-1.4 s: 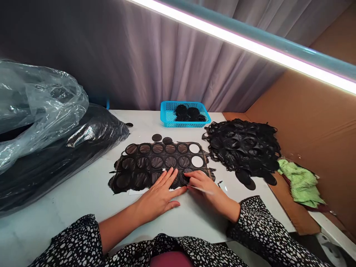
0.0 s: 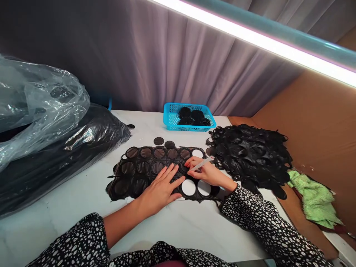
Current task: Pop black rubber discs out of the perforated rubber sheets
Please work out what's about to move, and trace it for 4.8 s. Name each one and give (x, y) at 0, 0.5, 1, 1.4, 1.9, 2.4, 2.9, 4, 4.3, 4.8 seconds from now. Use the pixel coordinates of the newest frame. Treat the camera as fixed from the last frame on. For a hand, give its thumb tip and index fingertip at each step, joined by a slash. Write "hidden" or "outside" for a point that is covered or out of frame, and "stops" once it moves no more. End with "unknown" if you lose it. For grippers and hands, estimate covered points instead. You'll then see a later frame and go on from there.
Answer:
slim white pen-like tool: (200, 165) (201, 166) (213, 144) (196, 150) (197, 154) (201, 139) (183, 150) (169, 150) (168, 150) (167, 152)
black rubber disc: (185, 168) (185, 168) (200, 142) hidden hidden hidden hidden hidden hidden hidden
black rubber disc: (185, 154) (185, 154) (185, 154) (185, 154) (183, 153) (188, 141) hidden hidden hidden hidden
left hand: (181, 195)/(186, 178) (181, 194)/(186, 178) (182, 192)/(186, 176) (181, 178)/(183, 162) (181, 178)/(184, 163) (176, 178)/(174, 159) (171, 179)/(171, 163) (158, 179)/(157, 163) stops
right hand: (188, 172)/(193, 176) (188, 173)/(191, 177) (201, 145)/(200, 147) (187, 156)/(189, 159) (185, 159)/(185, 162) (192, 139)/(191, 141) (173, 157)/(174, 159) (160, 154)/(160, 156) (158, 159)/(160, 160) (157, 161)/(158, 163)

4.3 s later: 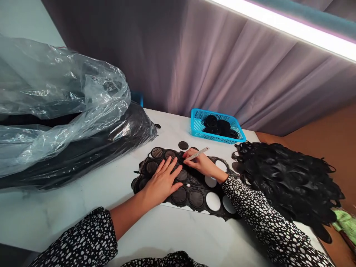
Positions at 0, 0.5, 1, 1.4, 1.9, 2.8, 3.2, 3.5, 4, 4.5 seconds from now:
slim white pen-like tool: (196, 154) (196, 156) (203, 137) (181, 150) (181, 151) (172, 144) (168, 146) (166, 147) (199, 138) (247, 125)
black rubber disc: (181, 157) (182, 158) (191, 137) hidden hidden hidden hidden hidden hidden hidden
black rubber disc: (170, 154) (170, 154) (170, 154) (170, 154) (168, 155) (165, 144) hidden hidden hidden hidden
black rubber disc: (157, 152) (157, 152) (157, 152) (157, 152) (157, 152) (157, 152) (157, 152) (157, 152) (155, 154) (216, 127)
left hand: (182, 183)/(182, 167) (183, 183)/(182, 167) (178, 182)/(176, 164) (169, 181)/(168, 166) (169, 181)/(169, 166) (167, 181)/(164, 165) (161, 181)/(160, 167) (160, 179)/(160, 166) (158, 177)/(160, 168) (157, 175)/(160, 166)
right hand: (185, 161)/(186, 162) (184, 163)/(185, 165) (194, 138)/(194, 141) (171, 159)/(171, 159) (170, 160)/(173, 161) (169, 141)/(169, 144) (158, 156)/(160, 156) (157, 157)/(159, 156) (157, 160)/(157, 162) (218, 124)/(222, 132)

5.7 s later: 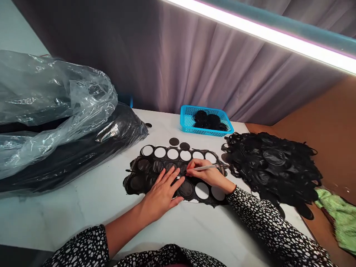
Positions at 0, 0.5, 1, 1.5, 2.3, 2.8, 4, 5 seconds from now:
slim white pen-like tool: (203, 168) (201, 166) (213, 151) (205, 185) (208, 189) (186, 183) (197, 150) (180, 192)
black rubber disc: (185, 170) (185, 170) (206, 145) hidden hidden hidden hidden hidden
black rubber disc: (186, 189) (186, 189) (186, 189) (186, 188) (196, 171) hidden hidden hidden
black rubber disc: hidden hidden hidden hidden hidden (170, 192) (184, 150) hidden
left hand: (181, 197)/(185, 179) (181, 196)/(186, 180) (181, 196)/(185, 179) (178, 220)/(187, 202) (177, 219)/(186, 201) (169, 221)/(170, 201) (164, 212)/(168, 195) (169, 200)/(170, 181)
right hand: (188, 171)/(191, 173) (188, 172)/(191, 174) (207, 148)/(205, 150) (189, 193)/(193, 197) (201, 179)/(197, 181) (172, 189)/(173, 192) (185, 153)/(186, 156) (172, 176)/(171, 179)

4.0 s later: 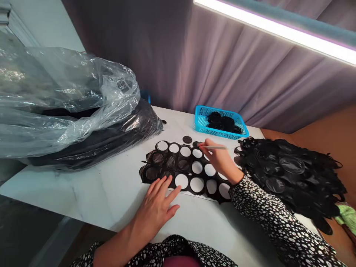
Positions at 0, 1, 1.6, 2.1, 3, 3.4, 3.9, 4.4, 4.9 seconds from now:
slim white pen-like tool: (212, 147) (193, 184) (182, 156) (181, 156) (194, 144) (168, 149) (165, 155) (164, 163) (163, 172)
black rubber disc: (170, 162) (170, 162) (170, 162) (169, 161) (179, 151) hidden hidden hidden hidden
left hand: (177, 200)/(181, 185) (181, 191)/(183, 173) (171, 187)/(169, 169) (170, 189)/(169, 171) (169, 189)/(169, 172) (162, 183)/(157, 166) (157, 184)/(154, 169) (156, 183)/(154, 169) (152, 202)/(150, 187)
right hand: (200, 148)/(201, 151) (186, 169)/(184, 171) (172, 160)/(173, 163) (170, 164)/(172, 165) (183, 145)/(184, 150) (162, 148)/(163, 151) (155, 162)/(157, 163) (163, 152)/(163, 155) (154, 172)/(152, 176)

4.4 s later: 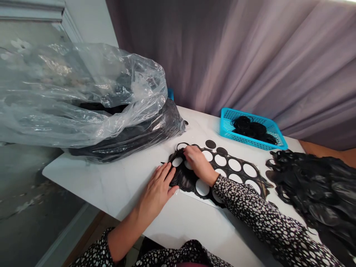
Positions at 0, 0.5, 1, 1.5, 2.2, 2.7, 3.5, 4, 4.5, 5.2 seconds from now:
slim white pen-like tool: (189, 166) (188, 176) (186, 175) (183, 191) (186, 174) (181, 191) (205, 180) (202, 210) outside (298, 197)
black rubber disc: (187, 183) hidden hidden hidden hidden hidden (186, 182) (186, 182) (354, 190) hidden
left hand: (178, 185)/(177, 170) (174, 205)/(172, 189) (172, 204)/(172, 189) (171, 204)/(172, 189) (170, 204)/(172, 189) (169, 203)/(172, 190) (185, 208)/(187, 193) (181, 206)/(186, 193) (178, 204)/(185, 191) (249, 213)/(259, 198)
right hand: (187, 153)/(186, 157) (178, 174)/(177, 178) (173, 181)/(174, 184) (175, 177)/(175, 183) (173, 181)/(175, 183) (178, 177)/(176, 181) (191, 186)/(193, 189) (190, 191)/(188, 194) (347, 185)/(352, 196) (272, 189)/(273, 194)

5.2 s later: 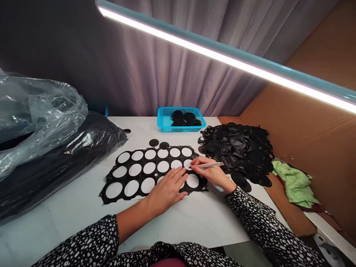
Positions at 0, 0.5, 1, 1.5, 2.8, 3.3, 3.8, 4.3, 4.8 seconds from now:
slim white pen-like tool: (207, 165) (205, 164) (217, 143) (200, 150) (188, 151) (188, 148) (194, 142) (186, 155) (186, 158)
thin black rubber ring scraps: hidden hidden hidden hidden (174, 153) (177, 146) (179, 146) (173, 153) (173, 154)
left hand: (185, 194)/(189, 178) (188, 192)/(191, 179) (186, 195)/(191, 181) (186, 176)/(187, 163) (179, 178)/(179, 165) (178, 178)/(179, 165) stops
right hand: (193, 167)/(196, 170) (192, 167)/(196, 170) (208, 143)/(208, 146) (189, 155)/(191, 157) (177, 157)/(181, 158) (182, 146)/(183, 149) (181, 147)/(186, 150) (175, 159)/(178, 161) (176, 159)/(176, 161)

